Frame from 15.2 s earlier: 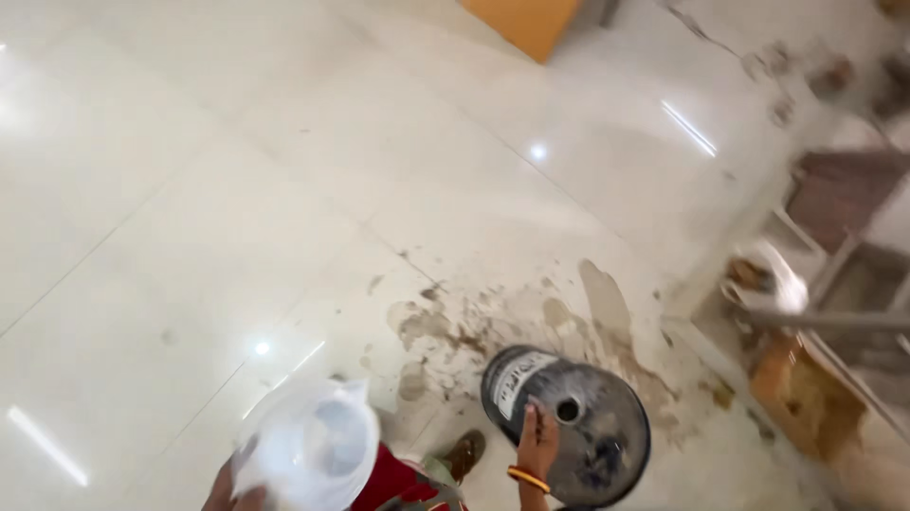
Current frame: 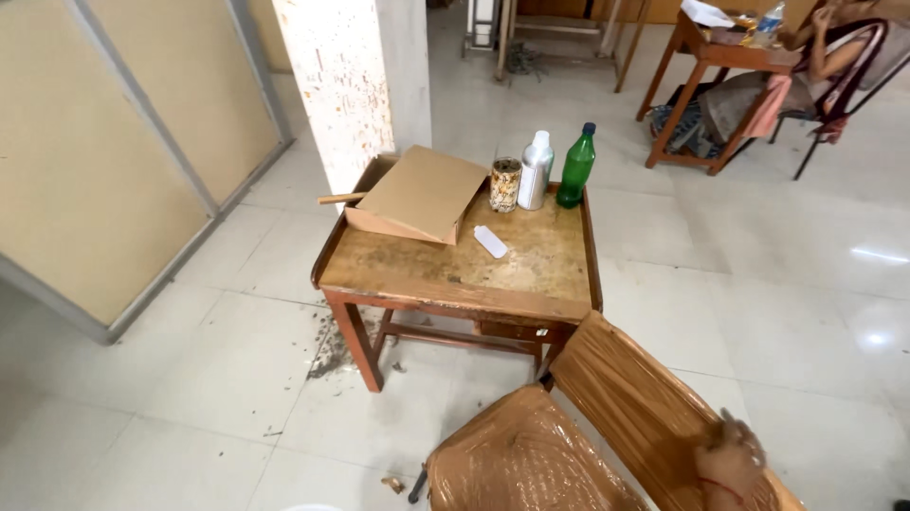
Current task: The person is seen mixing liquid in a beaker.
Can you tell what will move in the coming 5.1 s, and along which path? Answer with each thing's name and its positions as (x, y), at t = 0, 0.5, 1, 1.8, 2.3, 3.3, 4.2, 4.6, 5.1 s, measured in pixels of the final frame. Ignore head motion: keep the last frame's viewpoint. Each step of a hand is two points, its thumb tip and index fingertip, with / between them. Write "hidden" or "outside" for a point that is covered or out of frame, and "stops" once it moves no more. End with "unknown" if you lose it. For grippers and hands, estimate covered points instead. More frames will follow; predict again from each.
translucent plastic beaker: hidden hidden (356, 270) (368, 242) (376, 222) hidden hidden hidden hidden
brown plastic-wrapped chair: (597, 440) (609, 396) stops
flat cardboard sheet: (422, 193) (422, 193) (438, 176) (396, 216) (533, 125) (532, 298) (519, 287) stops
right hand: (709, 437)/(723, 410) (439, 285)/(442, 282) (474, 238)/(474, 245) (482, 236)/(483, 238) (575, 195)/(575, 195) (524, 359)/(546, 362) (516, 177)/(555, 165) stops

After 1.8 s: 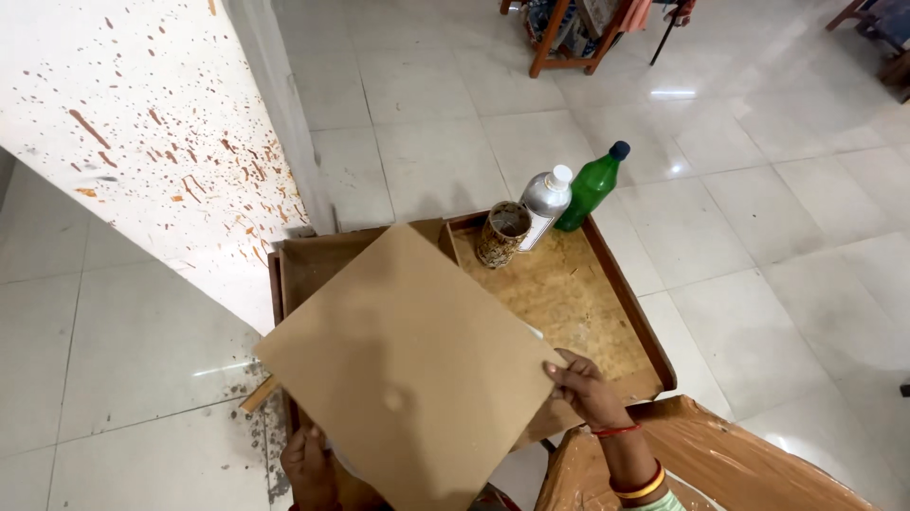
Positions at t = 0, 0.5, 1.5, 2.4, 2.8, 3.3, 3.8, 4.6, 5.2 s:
translucent plastic beaker: (386, 440) (396, 416) hidden hidden hidden hidden (401, 417) stops
flat cardboard sheet: (405, 372) (626, 210) (563, 353) (564, 361) stops
silver aluminium bottle: (542, 207) (542, 207) (542, 207) (550, 210) (551, 209) (544, 206) (545, 207) (560, 204) (470, 293)
small clear measuring cup: hidden (416, 292) hidden hidden hidden hidden hidden (412, 293) (387, 381)
left hand: (313, 429)/(324, 444) (320, 422)/(331, 421) (537, 215)/(549, 192) (559, 198)/(551, 183) (565, 201)/(558, 190) (524, 277)/(519, 270) (416, 290)/(418, 291) (422, 309)/(411, 277) (400, 409)/(377, 373)
right hand: (556, 367)/(543, 355) (753, 346)/(745, 339) (611, 458)/(634, 453) (524, 221)/(568, 191) (523, 224)/(565, 193) (525, 220)/(567, 188) (525, 222)/(565, 191) (535, 232)/(585, 175) (458, 334)/(471, 272)

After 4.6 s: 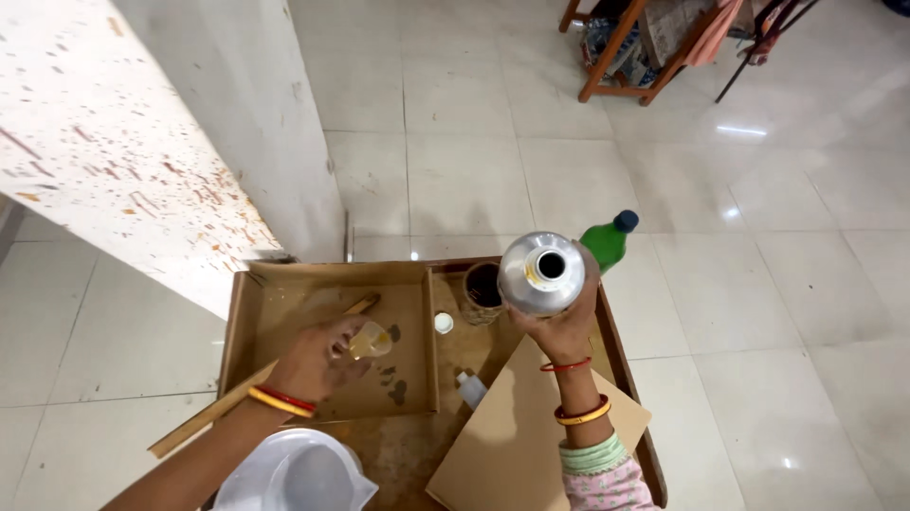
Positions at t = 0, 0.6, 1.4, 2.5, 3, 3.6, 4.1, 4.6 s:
silver aluminium bottle: (542, 275) (362, 418) (326, 462) (320, 483) (330, 473) (332, 466) (314, 501) (333, 491)
small clear measuring cup: (368, 341) (272, 479) outside outside outside outside outside (234, 495)
green plastic bottle: (606, 244) (606, 244) (444, 245) (249, 286) stops
left hand: (369, 366)/(365, 326) outside/(261, 461) outside/(241, 501) outside/(246, 503) outside/(248, 496) outside/(251, 494) outside/(237, 504) (230, 507)/(249, 490)
right hand: (507, 303)/(575, 247) (376, 424)/(384, 367) (359, 452)/(316, 431) (361, 450)/(310, 438) (366, 445)/(314, 432) (367, 442)/(314, 431) (343, 488)/(309, 450) (359, 490)/(380, 408)

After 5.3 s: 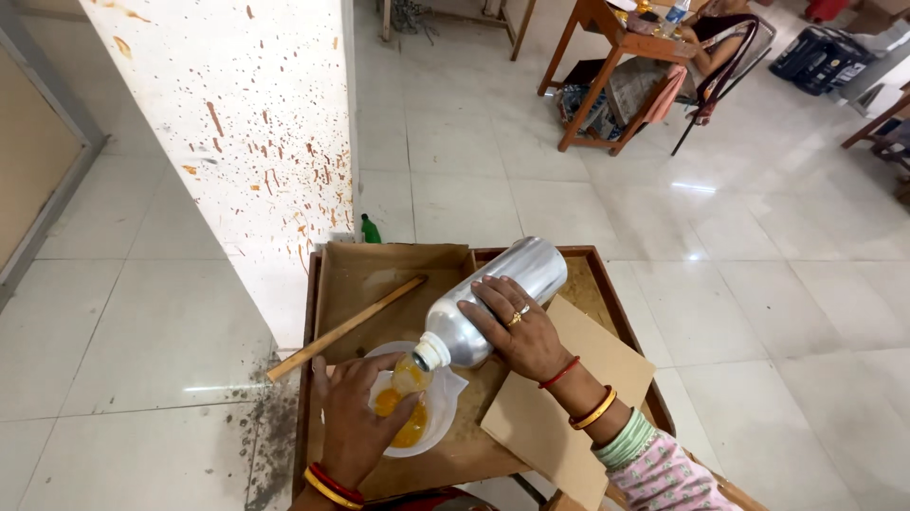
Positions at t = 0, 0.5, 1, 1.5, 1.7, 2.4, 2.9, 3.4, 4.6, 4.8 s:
silver aluminium bottle: (492, 302) (496, 297) (502, 295) (501, 292) (503, 291) (495, 306) (481, 323) (489, 302) (486, 319) (478, 330)
small clear measuring cup: (411, 375) (413, 372) (416, 371) (414, 369) (416, 368) (409, 371) (406, 371) (403, 371) (399, 372) (394, 388)
left hand: (418, 397)/(402, 362) (420, 396)/(401, 360) (425, 393)/(405, 356) (424, 392)/(405, 355) (424, 391)/(406, 354) (412, 398)/(397, 360) (369, 394)/(389, 369) (411, 396)/(396, 357) (395, 394)/(390, 357) (368, 390)/(389, 363)
right hand: (483, 327)/(463, 300) (487, 326)/(463, 299) (492, 325)/(468, 297) (488, 324)/(466, 295) (490, 323)/(468, 294) (479, 346)/(469, 299) (467, 358)/(471, 306) (479, 330)/(459, 301) (462, 360)/(477, 299) (465, 365)/(494, 297)

